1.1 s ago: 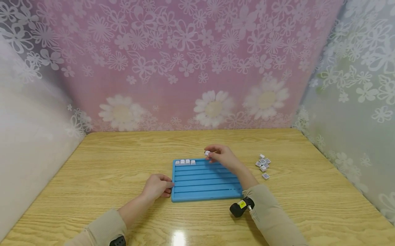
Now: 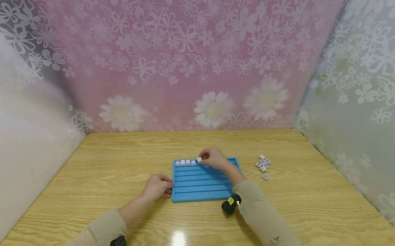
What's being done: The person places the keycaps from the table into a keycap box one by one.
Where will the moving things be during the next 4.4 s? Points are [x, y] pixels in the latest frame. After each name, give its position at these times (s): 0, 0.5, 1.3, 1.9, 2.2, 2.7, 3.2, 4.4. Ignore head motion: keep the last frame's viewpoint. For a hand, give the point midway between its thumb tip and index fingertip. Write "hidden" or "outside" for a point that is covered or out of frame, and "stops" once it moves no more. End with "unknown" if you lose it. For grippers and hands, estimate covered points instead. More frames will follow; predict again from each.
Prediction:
right hand: [203, 160] [203, 162] [204, 162] [203, 162] [203, 162] [202, 162] [212, 157] [271, 157]

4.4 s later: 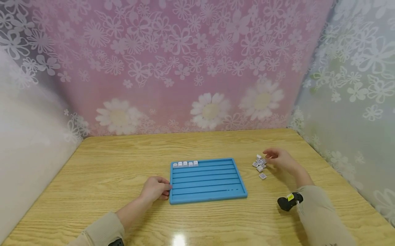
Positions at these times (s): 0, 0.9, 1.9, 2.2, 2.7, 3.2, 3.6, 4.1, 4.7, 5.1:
white keycap: [264, 161] [265, 161] [266, 156] [262, 157] [252, 159] [242, 158] [232, 157] [221, 156] [211, 156] [206, 158]
right hand: [268, 156] [266, 161] [268, 157] [264, 157] [255, 159] [244, 159] [235, 157] [224, 156] [214, 156] [209, 159]

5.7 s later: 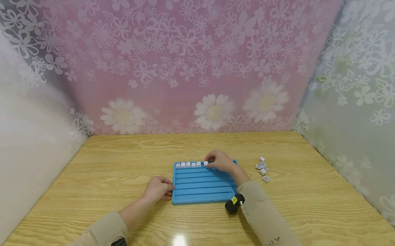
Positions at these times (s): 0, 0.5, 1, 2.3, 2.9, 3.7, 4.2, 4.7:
right hand: [209, 164] [209, 164] [209, 164] [216, 159] [249, 155] [270, 167] [267, 169] [266, 169]

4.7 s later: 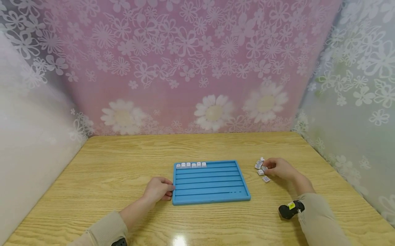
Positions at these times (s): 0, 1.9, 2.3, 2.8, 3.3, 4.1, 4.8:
white keycap: [264, 168] [268, 165] [265, 161] [253, 157] [243, 157] [230, 159] [219, 162]
right hand: [266, 169] [268, 164] [265, 161] [255, 158] [246, 157] [232, 158] [222, 160]

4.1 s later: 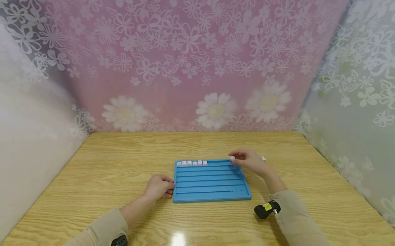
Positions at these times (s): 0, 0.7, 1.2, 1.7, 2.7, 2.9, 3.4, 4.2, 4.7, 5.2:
white keycap: [232, 158] [221, 161] [218, 161] [217, 159] [213, 161] stops
right hand: [234, 157] [224, 158] [220, 160] [220, 159] [217, 162] stops

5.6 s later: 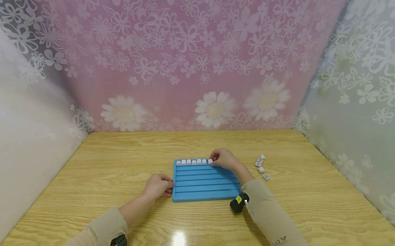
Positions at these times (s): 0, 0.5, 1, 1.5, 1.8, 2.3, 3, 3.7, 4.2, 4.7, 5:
white keycap: [261, 169] [261, 169] [261, 169] [261, 169] [261, 169] [261, 170] [260, 170] [259, 170] [259, 169] [257, 165] [256, 163]
right hand: [214, 162] [213, 162] [221, 159] [245, 155] [258, 160] [263, 169] [261, 169] [260, 169] [260, 170] [259, 166] [258, 164]

